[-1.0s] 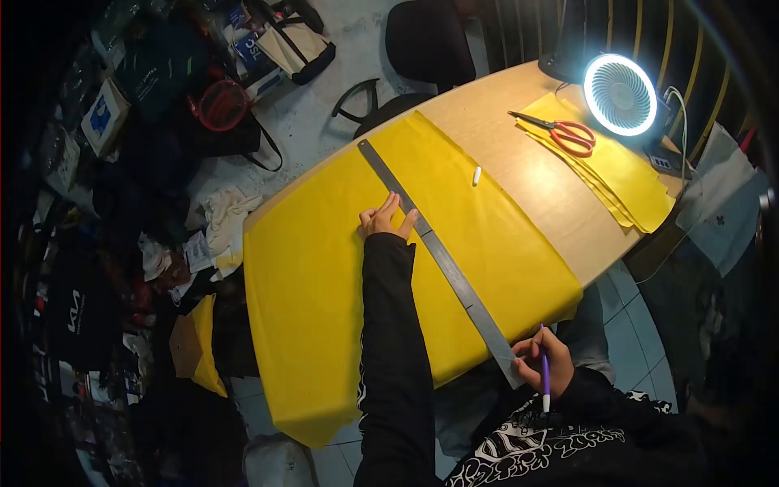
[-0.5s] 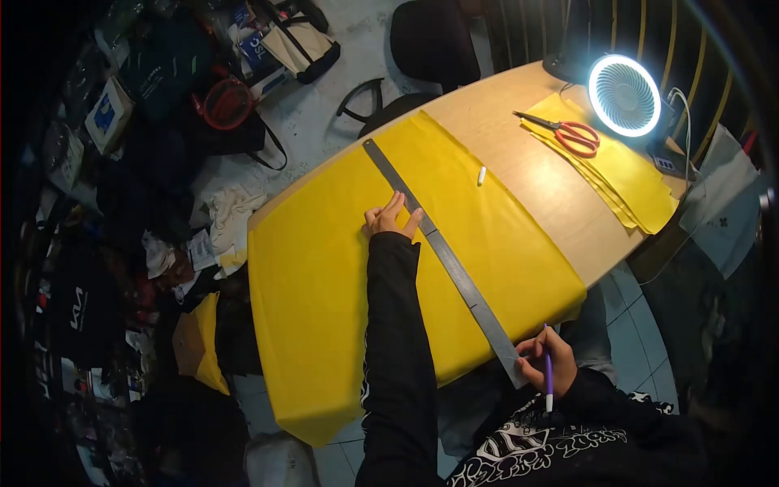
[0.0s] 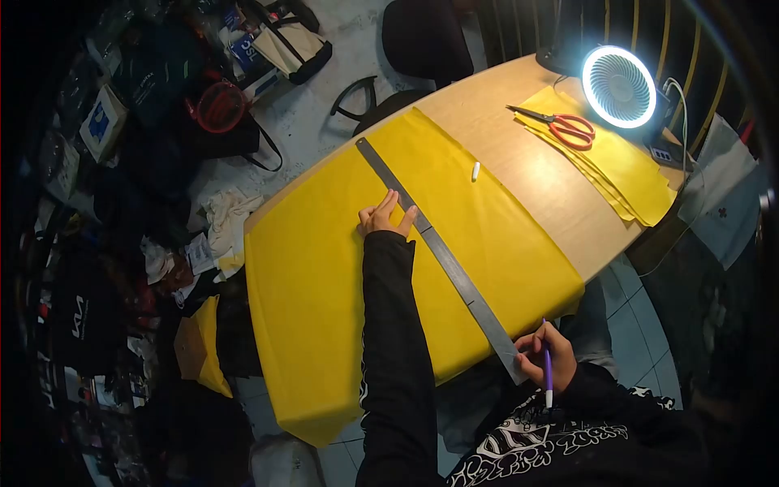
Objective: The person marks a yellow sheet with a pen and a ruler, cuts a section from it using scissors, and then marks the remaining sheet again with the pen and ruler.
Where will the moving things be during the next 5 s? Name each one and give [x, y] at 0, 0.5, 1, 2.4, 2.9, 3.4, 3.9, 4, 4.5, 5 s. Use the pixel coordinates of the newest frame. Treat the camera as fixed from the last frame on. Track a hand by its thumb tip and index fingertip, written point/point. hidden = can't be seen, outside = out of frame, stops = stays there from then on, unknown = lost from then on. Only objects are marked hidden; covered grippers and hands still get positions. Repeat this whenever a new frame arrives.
purple pen: [548, 365] [548, 369] [548, 369] [573, 360] [557, 211] [401, 127] [380, 117] stops
long steel ruler: [443, 256] [445, 258] [445, 258] [429, 264] [436, 257] [433, 247] stops
left hand: [414, 213]/[395, 196] [413, 212]/[396, 196] [414, 213]/[396, 197] [412, 214]/[398, 196] [412, 211]/[397, 200] [410, 210]/[387, 186] [408, 211]/[385, 181] stops
right hand: [519, 356]/[536, 349] [519, 356]/[536, 349] [520, 357]/[538, 349] [549, 351]/[555, 341] [524, 202]/[519, 208] [384, 133]/[386, 129] [368, 125]/[374, 130] stops

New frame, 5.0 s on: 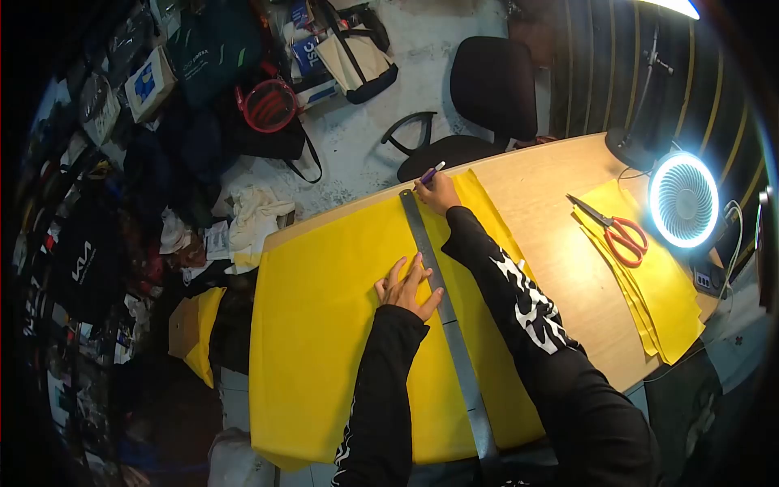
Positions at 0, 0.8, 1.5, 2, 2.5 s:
left hand: [438, 292]/[420, 254] [438, 293]/[420, 256] [438, 294]/[423, 255] [429, 249]/[423, 246] [426, 228]/[419, 216]

